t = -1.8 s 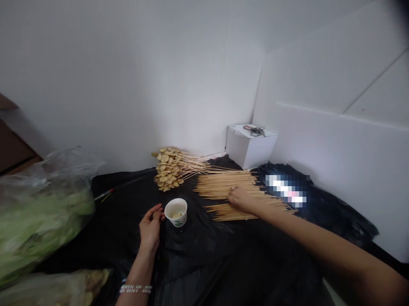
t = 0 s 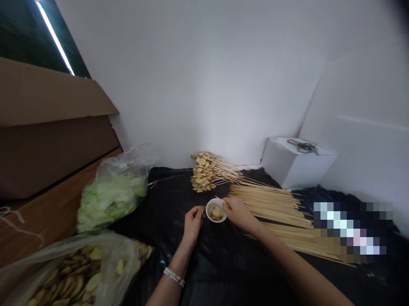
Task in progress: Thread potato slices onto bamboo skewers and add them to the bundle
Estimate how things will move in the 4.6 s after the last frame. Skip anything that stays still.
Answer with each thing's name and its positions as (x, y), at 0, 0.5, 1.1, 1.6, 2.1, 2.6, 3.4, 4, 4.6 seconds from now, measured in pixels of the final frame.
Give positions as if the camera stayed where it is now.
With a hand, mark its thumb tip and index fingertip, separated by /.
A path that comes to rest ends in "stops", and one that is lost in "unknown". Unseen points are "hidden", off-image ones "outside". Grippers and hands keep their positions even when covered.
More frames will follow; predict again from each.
white paper cup: (216, 211) (218, 211) (213, 214) (220, 212) (223, 215) (224, 217) (221, 211) (222, 214) (214, 223)
left hand: (205, 206)/(207, 209) (206, 205)/(205, 206) (220, 221)/(226, 218) (221, 220)/(227, 223) (225, 215)/(227, 219) (230, 214)/(226, 218) (235, 218)/(228, 218) (235, 218)/(224, 222) (193, 196)/(194, 197)

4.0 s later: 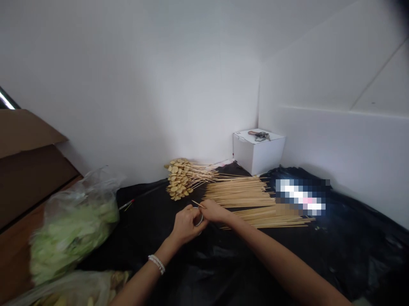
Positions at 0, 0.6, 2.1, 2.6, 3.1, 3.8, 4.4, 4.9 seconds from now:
white paper cup: (199, 218) (191, 229) (191, 229) (191, 229) (191, 229) (194, 238) (196, 278) (196, 278)
bamboo skewer: (198, 205) (198, 208) (194, 208) (194, 208) (196, 208) (200, 204) (205, 222) (209, 226)
half-moon potato slice: hidden (170, 211) (184, 205) (185, 205) (186, 205) (176, 205) (177, 221) (179, 220)
left hand: (207, 219)/(197, 226) (167, 208)/(167, 209) (184, 207)/(184, 205) (185, 207)/(184, 206) (186, 207)/(185, 207) (178, 207)/(175, 206) (178, 225)/(176, 223) (180, 223)/(179, 221)
right hand: (198, 211)/(199, 213) (194, 210)/(197, 217) (203, 211)/(194, 206) (204, 212)/(196, 206) (203, 214)/(196, 208) (199, 227)/(197, 232) (206, 231)/(205, 230) (198, 226)/(194, 225)

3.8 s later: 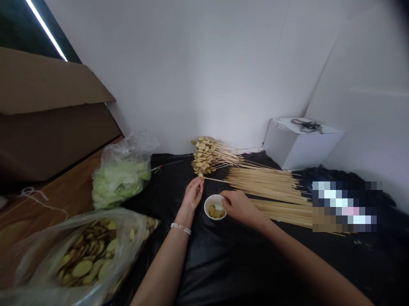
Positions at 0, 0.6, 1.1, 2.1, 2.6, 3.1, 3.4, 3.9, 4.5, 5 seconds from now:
white paper cup: (215, 208) (215, 240) stops
bamboo skewer: (225, 181) (232, 198) (231, 203) (235, 212) (234, 214) (235, 215) (228, 208) stops
half-moon potato slice: (201, 176) (203, 190) (204, 190) (207, 198) (208, 198) (214, 202) (207, 197) (214, 200) stops
left hand: (203, 179)/(201, 177) (204, 193)/(202, 191) (206, 192)/(204, 191) (209, 200)/(209, 200) (209, 200)/(211, 201) (217, 205)/(217, 207) (210, 200)/(211, 202) (207, 199)/(209, 197) (203, 200)/(204, 191) (197, 195)/(199, 194)
right hand: (224, 200)/(220, 204) (233, 205)/(231, 205) (221, 200)/(216, 198) (224, 208)/(218, 203) (223, 208)/(220, 212) (223, 208)/(221, 214) (221, 206)/(221, 210) stops

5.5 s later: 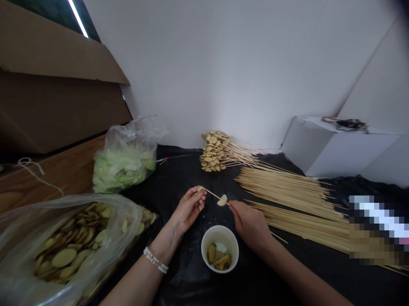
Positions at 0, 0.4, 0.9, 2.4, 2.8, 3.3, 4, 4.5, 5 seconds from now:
right hand: (232, 208)/(228, 209) (232, 208)/(228, 210) (232, 210)/(226, 209) (233, 211)/(226, 209) (232, 211)/(226, 209) (232, 209)/(226, 208) (231, 212)/(225, 212) (232, 214)/(226, 215) (230, 214)/(226, 220)

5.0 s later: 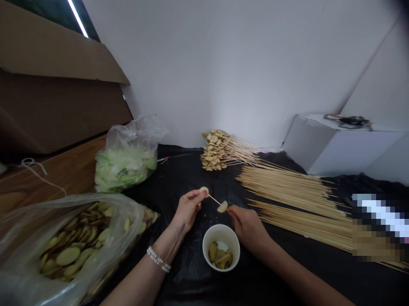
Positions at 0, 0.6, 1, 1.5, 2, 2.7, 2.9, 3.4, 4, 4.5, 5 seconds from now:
left hand: (208, 193)/(206, 191) (204, 189)/(206, 191) (207, 191)/(208, 192) (209, 192)/(210, 195) (210, 193)/(211, 196) (211, 194)/(212, 197) (211, 194)/(212, 196) (206, 190)/(210, 192) (206, 190)/(208, 192) (207, 190)/(209, 191) (212, 193)/(213, 195)

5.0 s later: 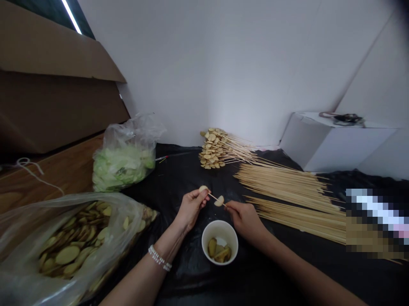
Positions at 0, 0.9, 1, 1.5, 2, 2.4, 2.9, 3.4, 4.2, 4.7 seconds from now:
round potato slice: (203, 190) (204, 190) (204, 191) (213, 194) (216, 191) (216, 193) (215, 195) stops
small potato slice: hidden hidden hidden hidden (198, 201) (195, 196) (198, 193) (199, 189) (199, 185) (200, 185)
left hand: (210, 191)/(211, 192) (210, 191)/(213, 194) (213, 193)/(216, 197) (215, 194)/(216, 199) (202, 189)/(206, 185) (202, 201)/(202, 183) (200, 195)/(202, 182) (199, 188)/(198, 183) stops
right hand: (228, 209)/(224, 215) (230, 210)/(222, 212) (226, 209)/(221, 215) (226, 204)/(220, 206) (229, 202)/(223, 200) (230, 204)/(223, 203) stops

